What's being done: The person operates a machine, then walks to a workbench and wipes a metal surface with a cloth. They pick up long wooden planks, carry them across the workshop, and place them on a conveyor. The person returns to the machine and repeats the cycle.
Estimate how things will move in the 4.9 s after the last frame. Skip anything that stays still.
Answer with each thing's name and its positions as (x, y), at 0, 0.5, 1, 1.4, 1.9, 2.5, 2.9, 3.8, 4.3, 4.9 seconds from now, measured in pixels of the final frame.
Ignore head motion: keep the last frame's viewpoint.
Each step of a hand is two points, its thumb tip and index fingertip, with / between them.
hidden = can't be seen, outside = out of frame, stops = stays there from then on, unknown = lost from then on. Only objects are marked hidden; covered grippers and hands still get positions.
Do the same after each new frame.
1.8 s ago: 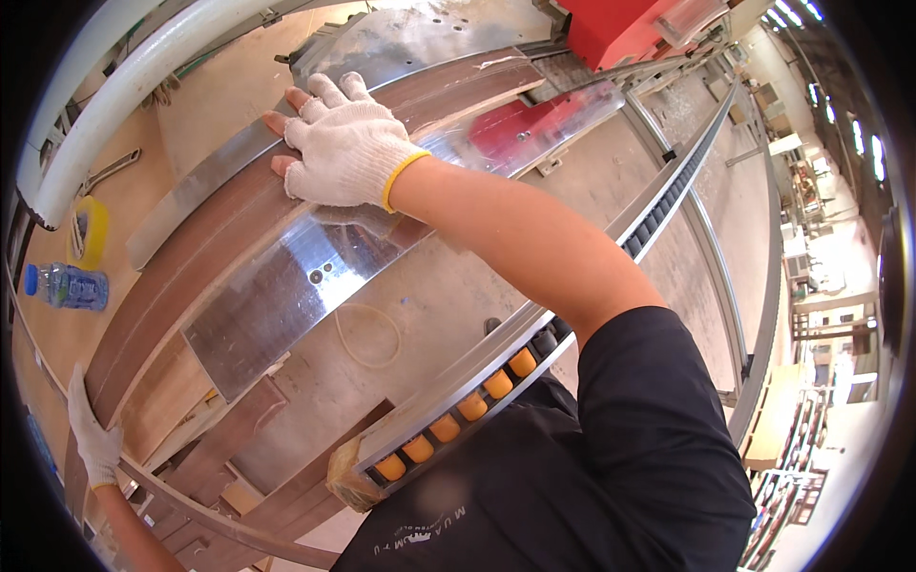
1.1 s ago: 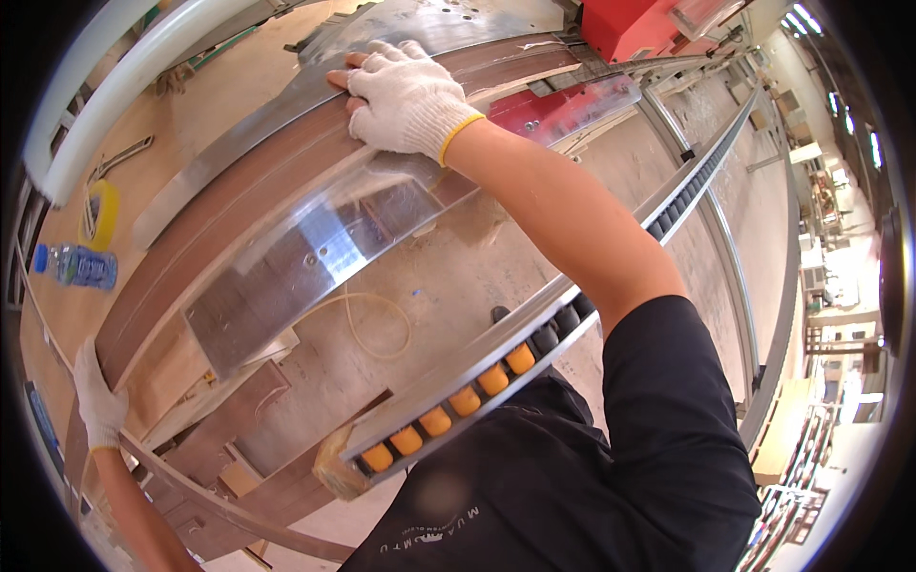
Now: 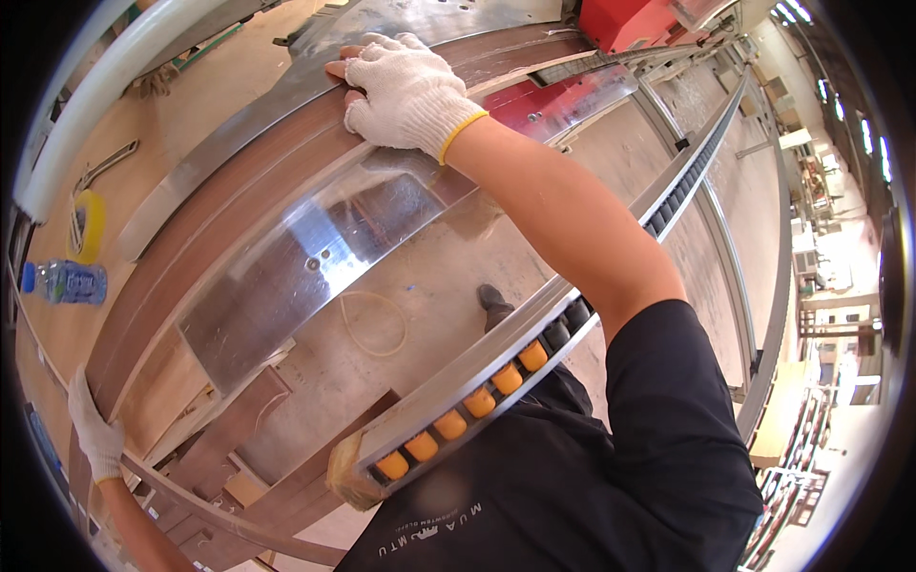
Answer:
pair of long brown wooden planks with white labels: (272, 172) (247, 190) (267, 169) (252, 194) (215, 226) (168, 277) (191, 246) (260, 179) (335, 134) (419, 88)
left hand: (98, 413)/(77, 369) (96, 436)/(71, 390) (94, 423)/(74, 379) (115, 386)/(89, 332) (160, 318)/(128, 249) (148, 351)/(105, 307) (186, 267)/(154, 245) (190, 220)/(175, 219) (271, 184)/(255, 206) (225, 177)/(208, 166)
right hand: (339, 98)/(332, 69) (278, 145)/(285, 116) (328, 107)/(330, 84) (409, 66)/(392, 39) (376, 91)/(349, 54) (421, 64)/(392, 32) (425, 62)/(394, 36) (453, 53)/(421, 23) (361, 129)/(326, 114) (389, 121)/(347, 98)

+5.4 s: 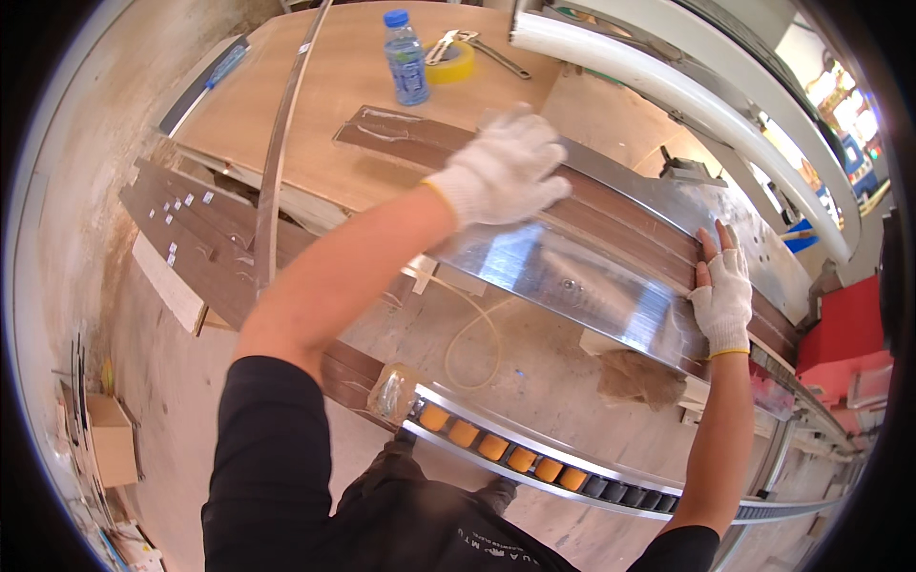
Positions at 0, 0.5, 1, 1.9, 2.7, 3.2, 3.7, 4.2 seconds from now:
pair of long brown wooden planks with white labels: (694, 267) (728, 294) (729, 295) (769, 328) hidden hidden hidden hidden
left hand: (563, 185)/(560, 162) (639, 226)/(642, 215) (619, 251)/(647, 199) (757, 329)/(773, 293) outside outside outside outside
right hand: (706, 269)/(704, 231) (667, 246)/(670, 207) (733, 286)/(739, 250) (711, 514)/(735, 494) outside (263, 563)/(266, 558) outside/(275, 571) outside

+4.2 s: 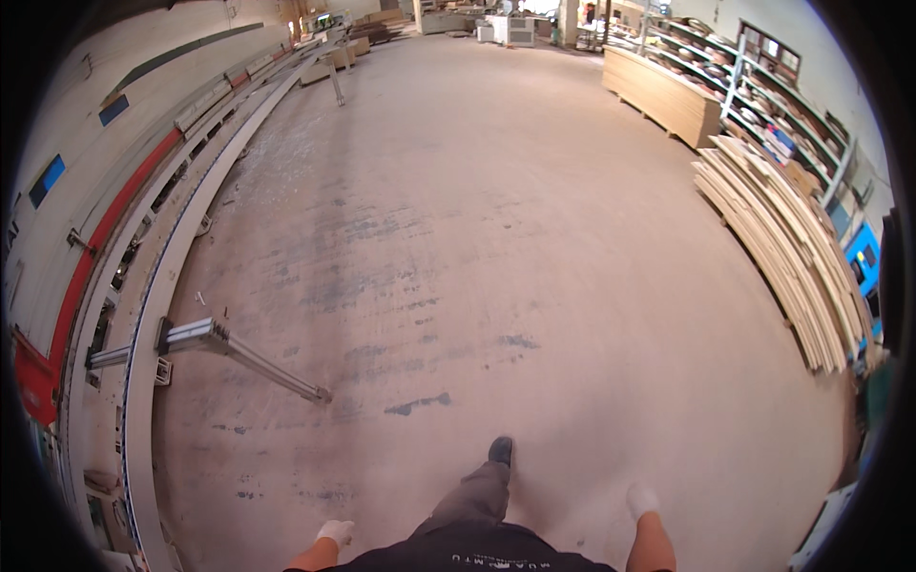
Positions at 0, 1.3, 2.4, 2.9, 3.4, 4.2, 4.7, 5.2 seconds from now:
left hand: (354, 535)/(355, 530) (432, 128)/(431, 134) (421, 73)/(419, 77) (418, 53)/(417, 57) (417, 40)/(417, 43) (415, 31)/(415, 33) (411, 25)/(411, 26) (397, 22)/(396, 23)
right hand: (625, 494)/(627, 494) (519, 158)/(522, 165) (465, 70)/(466, 74) (449, 50)/(450, 52) (442, 43)/(442, 44) (434, 32)/(434, 33) (425, 27)/(425, 28) (415, 31)/(416, 32)

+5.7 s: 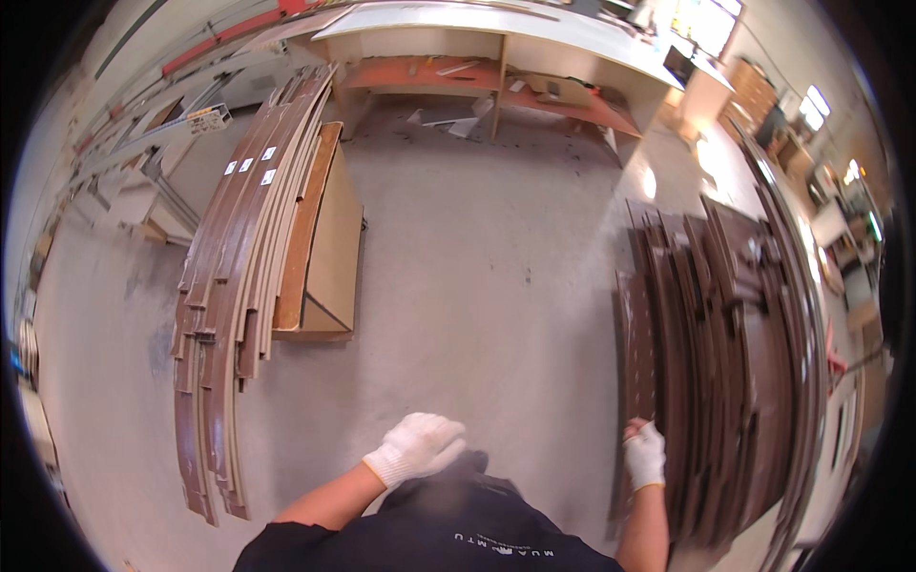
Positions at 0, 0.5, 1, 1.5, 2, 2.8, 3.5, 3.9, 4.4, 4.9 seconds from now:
pair of long brown wooden planks with white labels: (437, 4) (437, 4) (437, 4) outside (455, 6) (506, 18) (541, 29) (542, 33) (527, 32) (547, 38)
left hand: (463, 449)/(461, 441) (513, 169)/(506, 168) (469, 54)/(464, 50) (453, 40)/(445, 33) (452, 36)/(447, 29) (491, 21)/(486, 19) (509, 28)/(506, 24) (514, 36)/(512, 29) (531, 36)/(529, 33) (509, 43)/(516, 38)
right hand: (626, 436)/(626, 427) (601, 200)/(598, 203) (527, 50)/(524, 51) (487, 14)/(486, 3) (529, 36)/(522, 24) (571, 48)/(565, 40) (594, 61)/(594, 56) (603, 75)/(602, 70) (594, 68)/(591, 55) (562, 62)/(564, 55)

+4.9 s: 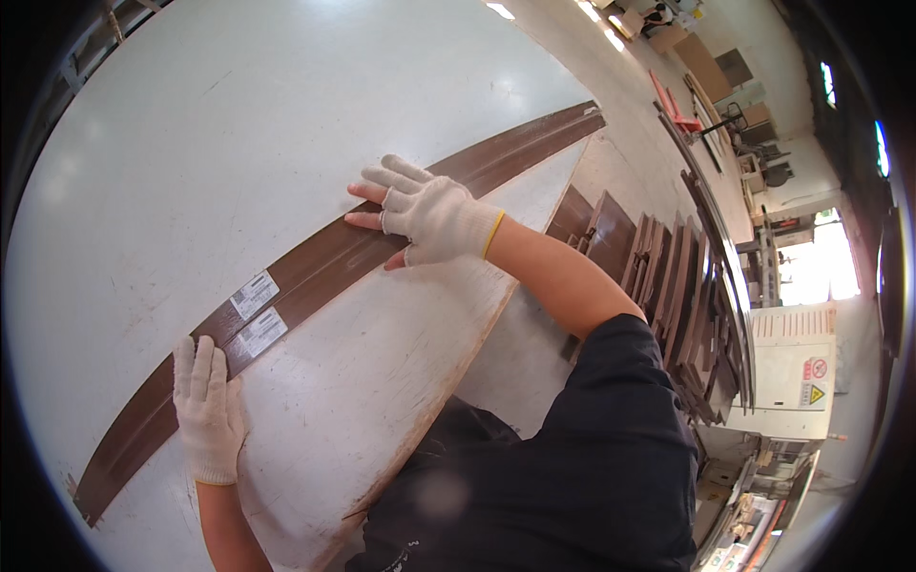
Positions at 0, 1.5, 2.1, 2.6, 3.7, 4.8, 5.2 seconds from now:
pair of long brown wooden planks with white labels: (308, 275) (172, 399) outside outside (192, 495) stops
left hand: (231, 376)/(220, 348) (211, 517)/(180, 516) outside outside outside (363, 472)/(365, 465) (363, 475)/(363, 469)
right hand: (390, 264)/(354, 213) (265, 293)/(195, 257) outside unknown

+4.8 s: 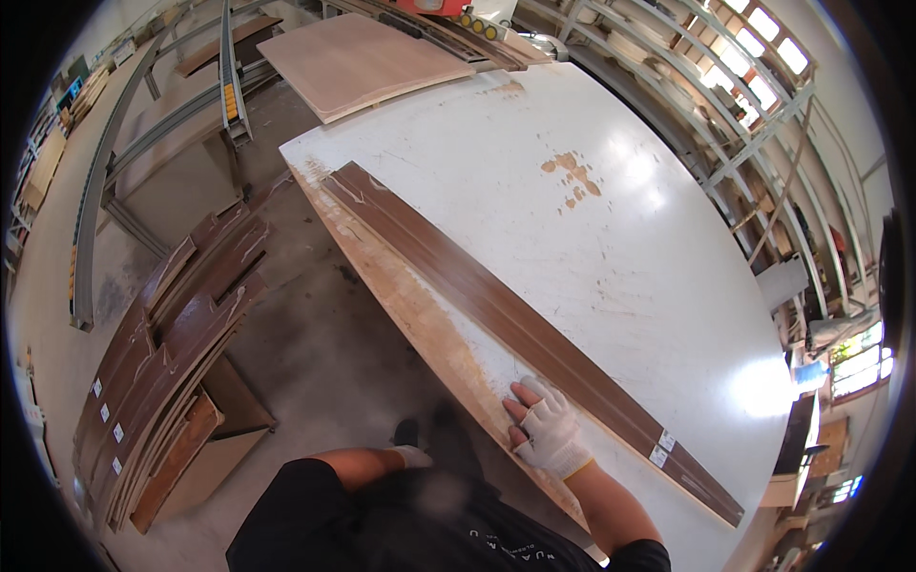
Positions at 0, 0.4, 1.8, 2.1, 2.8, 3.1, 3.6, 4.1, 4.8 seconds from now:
pair of long brown wooden planks with white labels: (494, 46) (494, 46) (494, 46) (494, 46) (494, 46) (626, 173) (596, 152) (612, 168) (663, 237)
left hand: (425, 467)/(424, 467) (431, 471)/(428, 468) (498, 341)/(494, 342) (491, 340)/(488, 341) (485, 343)/(484, 340) (486, 353)/(482, 349) (479, 367)/(484, 355) (476, 367)/(485, 351) (503, 329)/(498, 327)

